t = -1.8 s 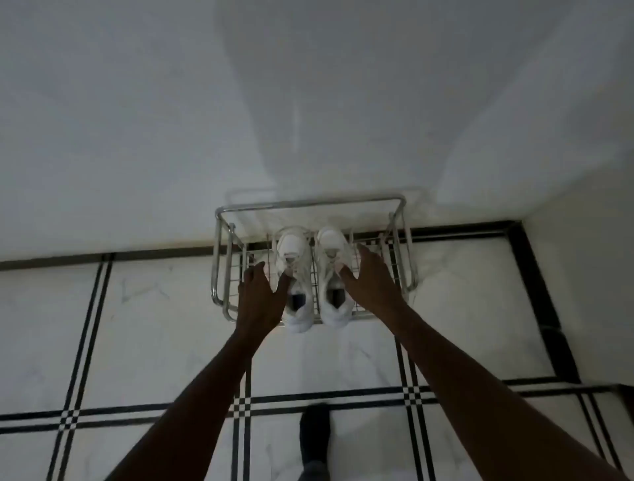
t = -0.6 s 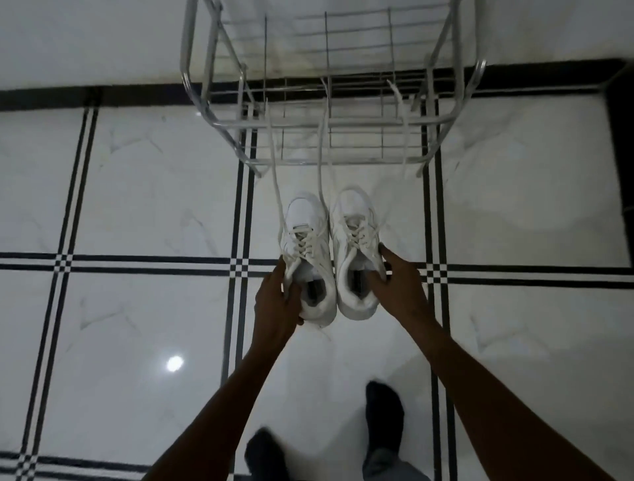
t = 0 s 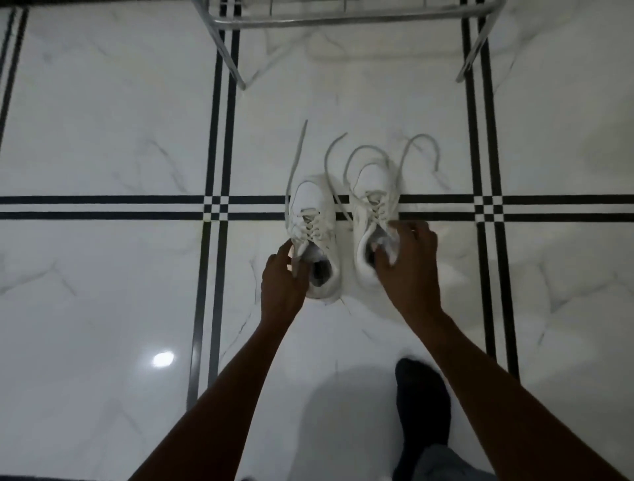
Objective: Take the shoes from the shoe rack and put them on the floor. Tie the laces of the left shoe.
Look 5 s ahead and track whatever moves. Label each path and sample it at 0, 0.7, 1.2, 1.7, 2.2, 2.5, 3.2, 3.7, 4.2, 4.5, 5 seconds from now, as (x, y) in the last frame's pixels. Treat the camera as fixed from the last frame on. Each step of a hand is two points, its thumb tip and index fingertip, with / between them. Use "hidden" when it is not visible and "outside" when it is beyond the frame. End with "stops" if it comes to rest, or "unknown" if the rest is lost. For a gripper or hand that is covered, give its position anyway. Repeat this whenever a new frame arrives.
white left sneaker: (314, 239) (310, 246) (307, 250) (301, 260) (302, 257) (302, 257) (307, 251) (306, 249) (298, 255) stops
left hand: (304, 257)/(291, 239) (296, 236)/(293, 238) (287, 233)/(285, 236) (273, 192)/(285, 199) (285, 212)/(298, 215) (267, 213)/(263, 213) (286, 239)/(292, 231) (253, 258)/(269, 242) (263, 252)/(274, 250) (270, 247)/(271, 254) (266, 252)/(266, 262)
right hand: (379, 249)/(389, 229) (315, 229)/(315, 224) (325, 225)/(328, 221) (282, 231)/(277, 241) (304, 218)/(303, 213) (308, 207)/(311, 205) (327, 237)/(321, 239) (340, 238)/(334, 238) (319, 246)/(312, 246) (317, 250)/(313, 252) (324, 243)/(319, 246)

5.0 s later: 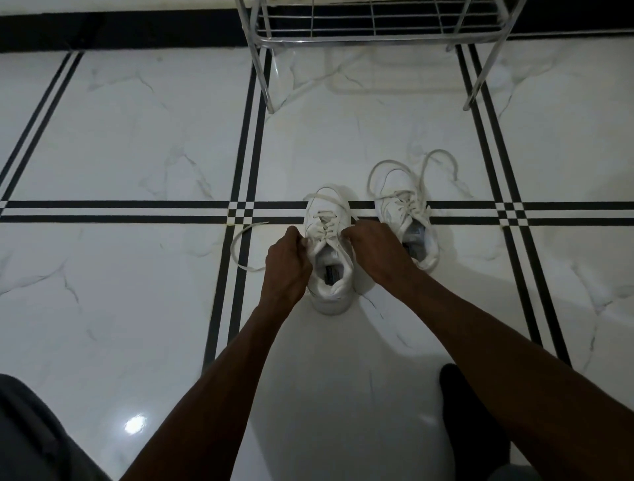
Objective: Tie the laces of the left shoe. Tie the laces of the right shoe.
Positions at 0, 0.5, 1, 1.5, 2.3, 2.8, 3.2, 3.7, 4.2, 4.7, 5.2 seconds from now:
white left sneaker: (329, 251) (328, 252) (329, 252) (329, 252) (329, 252) (329, 251) (329, 252) (330, 252) (320, 251) (282, 240) (283, 237)
white right sneaker: (406, 223) (406, 223) (406, 223) (406, 223) (406, 223) (406, 223) (406, 223) (406, 223) (406, 223) (406, 223) (398, 234)
left hand: (298, 245)/(299, 254) (291, 222)/(304, 234) (310, 209)/(321, 197) (318, 218)/(317, 204) (310, 228)/(322, 202) (272, 247)/(286, 243) (273, 243)/(280, 244) (304, 242)/(309, 239) (293, 234)/(295, 238) (298, 200)/(302, 207) (398, 240)/(385, 214)
right hand: (357, 238)/(351, 243) (353, 212)/(345, 224) (337, 212)/(332, 196) (319, 207)/(317, 214) (327, 214)/(326, 211) (375, 229)/(378, 226) (372, 250)/(373, 248) (355, 235)/(355, 242) (338, 242)/(341, 243) (361, 210)/(358, 212) (414, 239)/(412, 234)

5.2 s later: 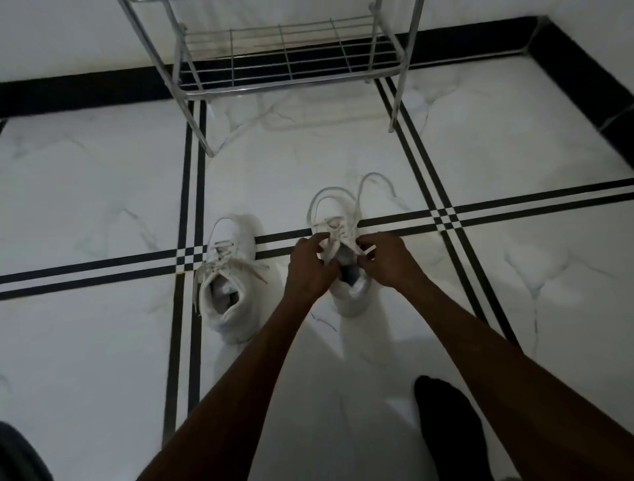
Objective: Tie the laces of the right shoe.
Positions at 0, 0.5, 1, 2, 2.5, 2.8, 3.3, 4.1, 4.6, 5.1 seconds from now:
white right sneaker: (343, 256) (324, 272) (320, 280) (322, 281) (320, 282) (322, 281) stops
left hand: (342, 262)/(328, 238) (313, 256)/(309, 258) (298, 237)/(307, 250) (308, 243)/(314, 227) (240, 231)/(245, 254) (242, 249)/(230, 239) (278, 282)/(298, 271) (290, 232)/(303, 250) (308, 242)/(312, 237) (314, 244)/(298, 221)
right hand: (358, 258)/(357, 253) (327, 241)/(327, 247) (329, 237)/(321, 239) (323, 231)/(323, 229) (354, 240)/(353, 240) (357, 256)/(375, 269) (351, 265)/(341, 265) (348, 215)/(339, 228) (325, 240)/(329, 235) (316, 231)/(314, 236)

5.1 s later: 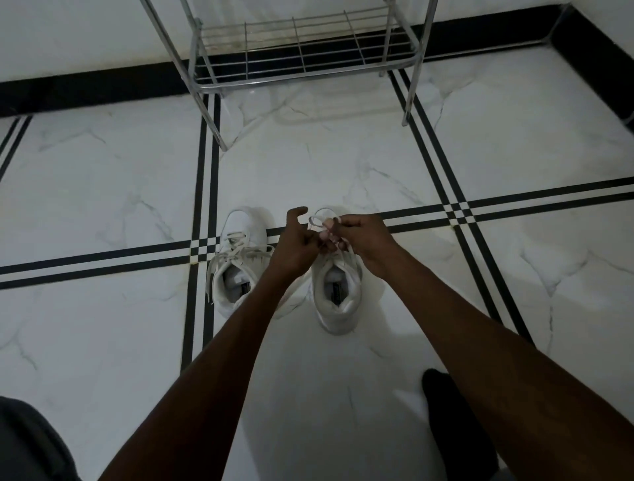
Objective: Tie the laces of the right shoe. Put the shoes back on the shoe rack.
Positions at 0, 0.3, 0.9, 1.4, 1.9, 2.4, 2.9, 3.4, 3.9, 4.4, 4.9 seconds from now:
white left sneaker: (239, 268) (239, 268) (239, 268) (239, 268) (239, 268) (239, 268) (239, 268) (239, 270) (261, 252) outside outside
white right sneaker: (336, 271) (335, 271) (336, 270) (338, 268) (338, 269) (341, 268) (340, 270) (332, 264) (312, 246) outside outside
left hand: (325, 235)/(309, 213) (318, 243)/(314, 226) (319, 240)/(329, 230) (291, 258)/(297, 260) (283, 271)/(292, 268) (315, 265)/(321, 245) (287, 287)/(303, 277) (230, 248)/(223, 259) (250, 265)/(252, 251) outside outside
right hand: (327, 222)/(325, 228) (333, 243)/(330, 238) (335, 233)/(336, 229) (384, 247)/(384, 251) (391, 257)/(390, 254) (359, 252)/(352, 235) (379, 254)/(367, 255) (337, 278)/(340, 256) (326, 256)/(332, 250) outside outside

